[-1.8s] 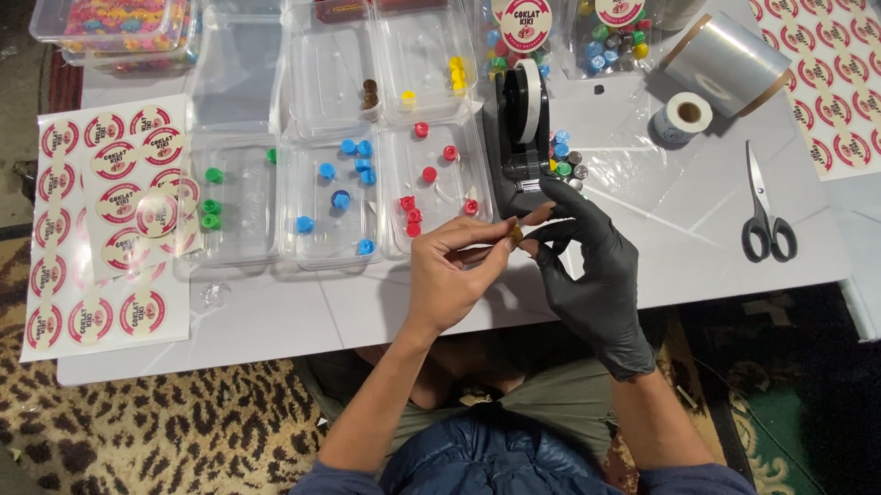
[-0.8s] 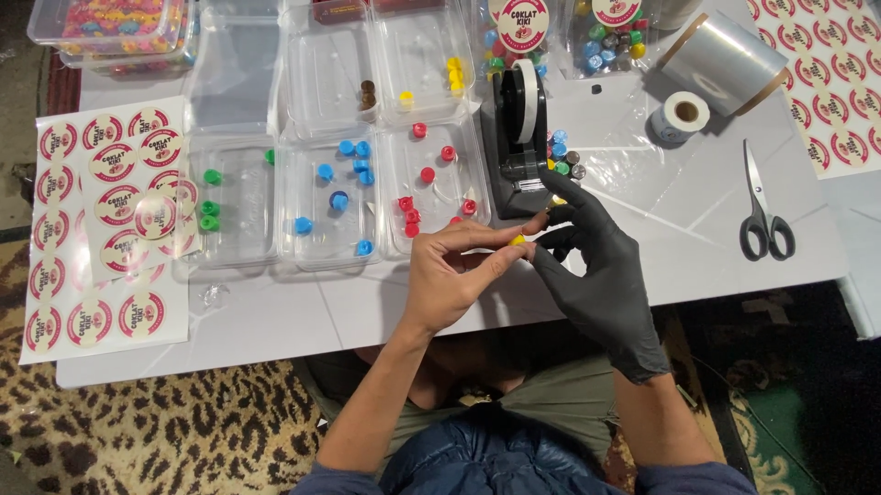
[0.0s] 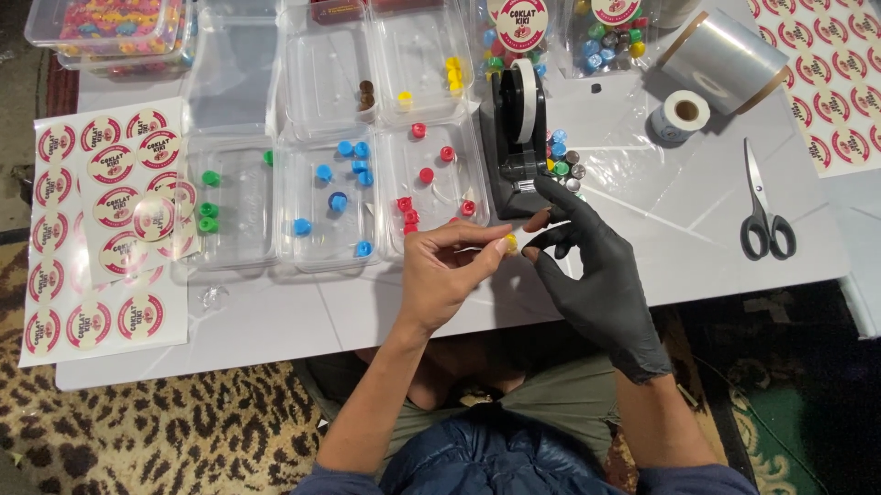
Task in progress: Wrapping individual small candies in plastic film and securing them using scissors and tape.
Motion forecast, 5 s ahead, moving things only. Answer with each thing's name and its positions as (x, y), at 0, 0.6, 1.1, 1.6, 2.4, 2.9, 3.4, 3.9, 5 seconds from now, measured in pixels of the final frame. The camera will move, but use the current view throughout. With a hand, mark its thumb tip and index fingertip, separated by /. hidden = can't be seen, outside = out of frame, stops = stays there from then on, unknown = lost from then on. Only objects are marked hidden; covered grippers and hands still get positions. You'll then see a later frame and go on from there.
small yellow candy: (511, 243) (512, 245) (517, 252) (521, 263) (521, 282) (526, 254) (523, 256) (518, 246) (519, 241)
left hand: (502, 247)/(509, 229) (503, 249)/(507, 220) (507, 258)/(513, 224) (512, 264)/(526, 242) (522, 287)/(535, 244) (537, 267)/(526, 200) (529, 269)/(531, 213) (520, 263)/(522, 210) (524, 253)/(529, 203)
right hand: (527, 260)/(540, 181) (515, 261)/(526, 205) (520, 263)/(537, 200) (524, 277)/(538, 202) (529, 289)/(534, 226) (552, 253)/(545, 226) (542, 256)/(534, 242) (545, 257)/(534, 245) (542, 252)/(536, 238)

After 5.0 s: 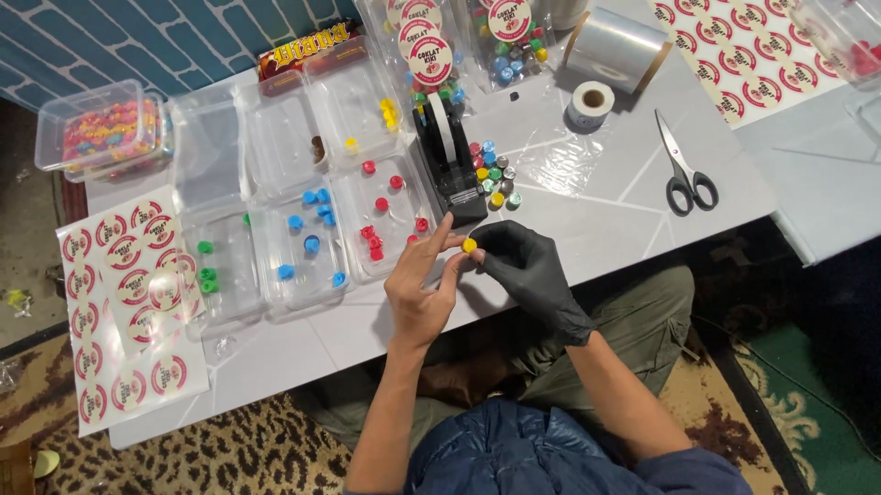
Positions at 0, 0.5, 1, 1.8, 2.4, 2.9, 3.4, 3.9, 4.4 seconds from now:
small yellow candy: (469, 245) (468, 248) (472, 256) (498, 213) stops
left hand: (463, 256)/(449, 216) (467, 253)/(451, 208) (462, 246)/(455, 206) (469, 250)/(457, 210) (470, 250)/(463, 229) (447, 269)/(440, 258) (426, 287)/(422, 279) (536, 266)/(545, 241) (569, 234)/(571, 198)
right hand: (479, 252)/(475, 240) (470, 254)/(474, 231) (476, 260)/(477, 231) (503, 203)/(513, 178) (496, 200)/(519, 168) (483, 215)/(508, 177) (498, 229)/(520, 183) (628, 195)/(637, 173) (581, 185)/(581, 172)

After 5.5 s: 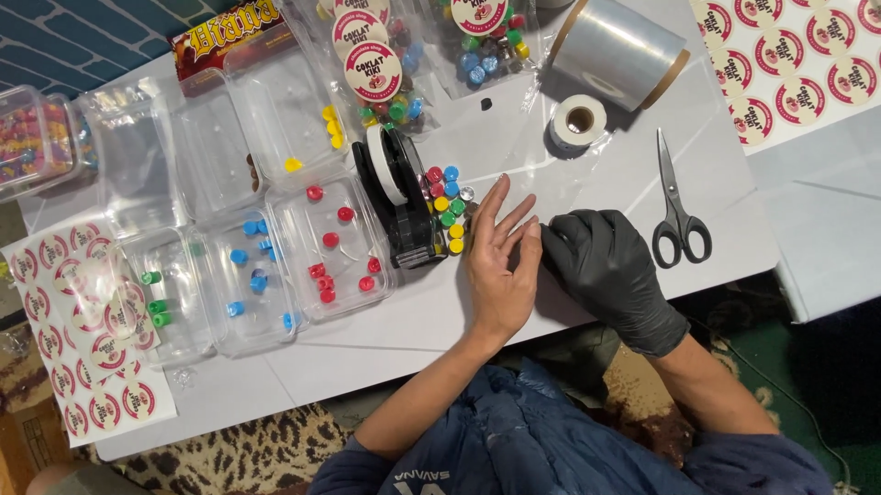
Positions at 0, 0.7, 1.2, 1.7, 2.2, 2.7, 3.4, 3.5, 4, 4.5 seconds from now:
black-handled scissors: (674, 210) (674, 210) (677, 212) (643, 232) (610, 243) (603, 236) (594, 232) (594, 233) (593, 234) (601, 234)
right hand: (564, 240)/(558, 221) (565, 250)/(562, 224) (672, 254)/(677, 224) (648, 280)/(642, 227) (631, 278)/(613, 238) (621, 271)/(601, 229) (605, 264)/(595, 224) (605, 267)/(597, 229) stops

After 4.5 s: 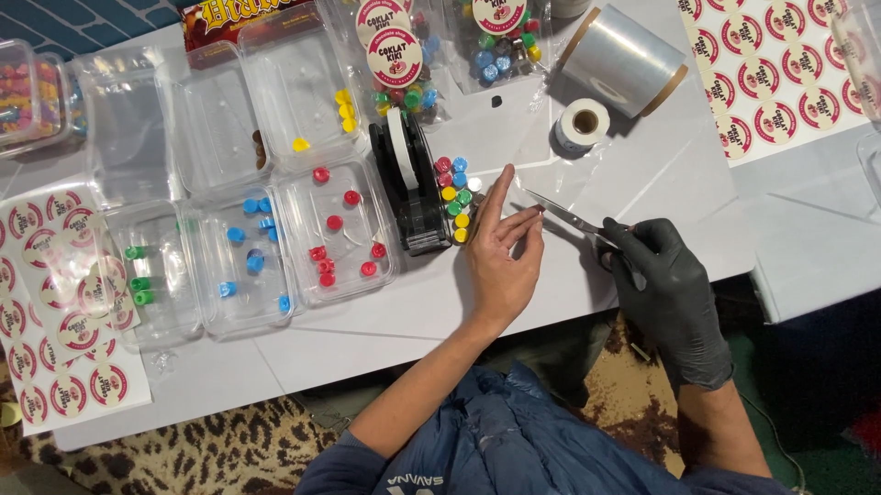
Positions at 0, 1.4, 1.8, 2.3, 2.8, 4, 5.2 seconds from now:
black-handled scissors: (596, 231) (575, 234) (592, 242) (642, 247) (640, 273) (621, 263) (618, 257)
right hand: (604, 258)/(603, 221) (589, 260)/(583, 222) (619, 261)/(606, 224) (661, 283)/(650, 243) (653, 301)/(645, 283) (658, 295)/(644, 262) (643, 283)/(632, 253)

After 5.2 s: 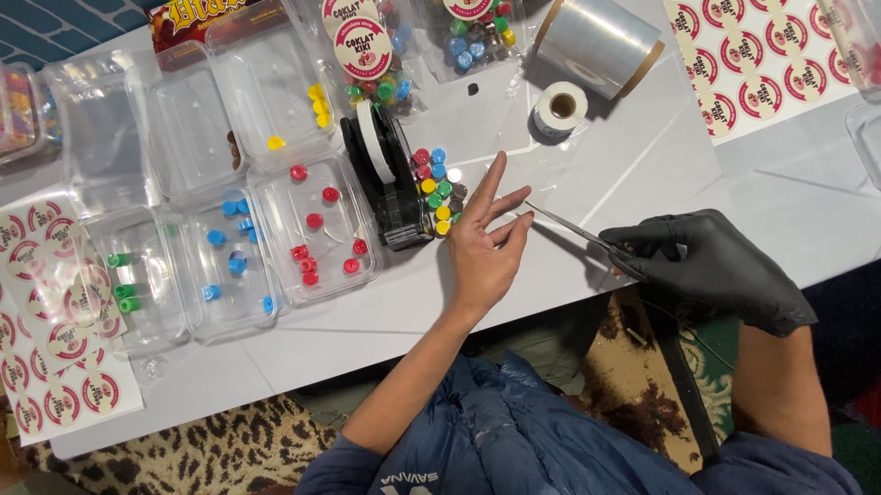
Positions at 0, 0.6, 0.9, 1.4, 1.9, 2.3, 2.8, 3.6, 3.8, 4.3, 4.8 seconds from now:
black-handled scissors: (600, 242) (615, 241) (631, 226) (628, 220) (628, 220) (628, 220) (639, 224) (632, 239) (630, 235) (623, 225) (602, 214)
right hand: (627, 267)/(615, 237) (638, 276)/(633, 244) (655, 255)/(648, 224) (546, 234)/(560, 221) (544, 231)/(552, 222) (565, 241)/(572, 229) (663, 250)/(655, 225) (644, 262)/(629, 236) (645, 253)/(628, 235) (644, 259)/(630, 224) (619, 239)/(610, 226)

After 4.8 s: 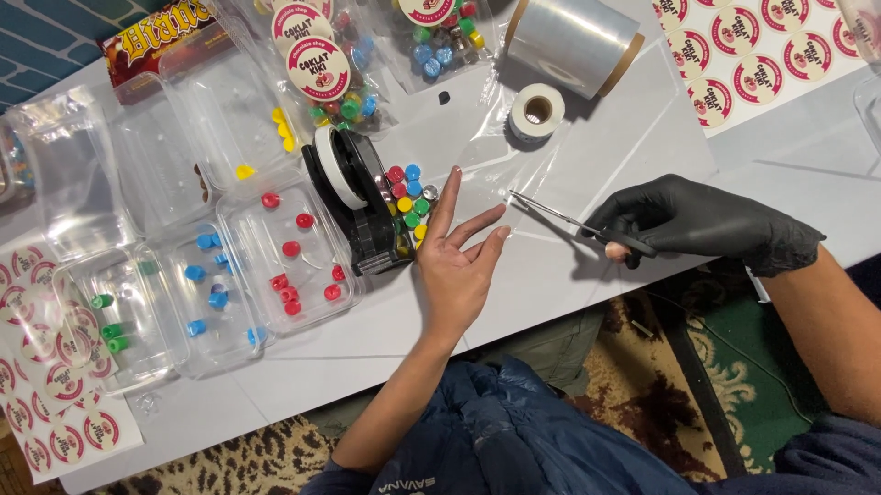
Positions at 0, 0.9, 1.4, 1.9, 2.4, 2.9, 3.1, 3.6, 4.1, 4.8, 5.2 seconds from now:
black-handled scissors: (585, 227) (581, 226) (581, 227) (590, 233) (590, 227) (568, 220) (556, 217) (553, 215) (556, 216) (557, 216) (532, 209)
right hand: (603, 253)/(596, 234) (595, 253)/(594, 238) (597, 252)/(590, 236) (608, 264)/(596, 243) (612, 255)/(607, 236) (601, 250)/(575, 226) (594, 246)/(567, 223) (590, 241)/(564, 220) (579, 247)/(566, 228) (582, 251)/(564, 229) (557, 234)/(541, 219)

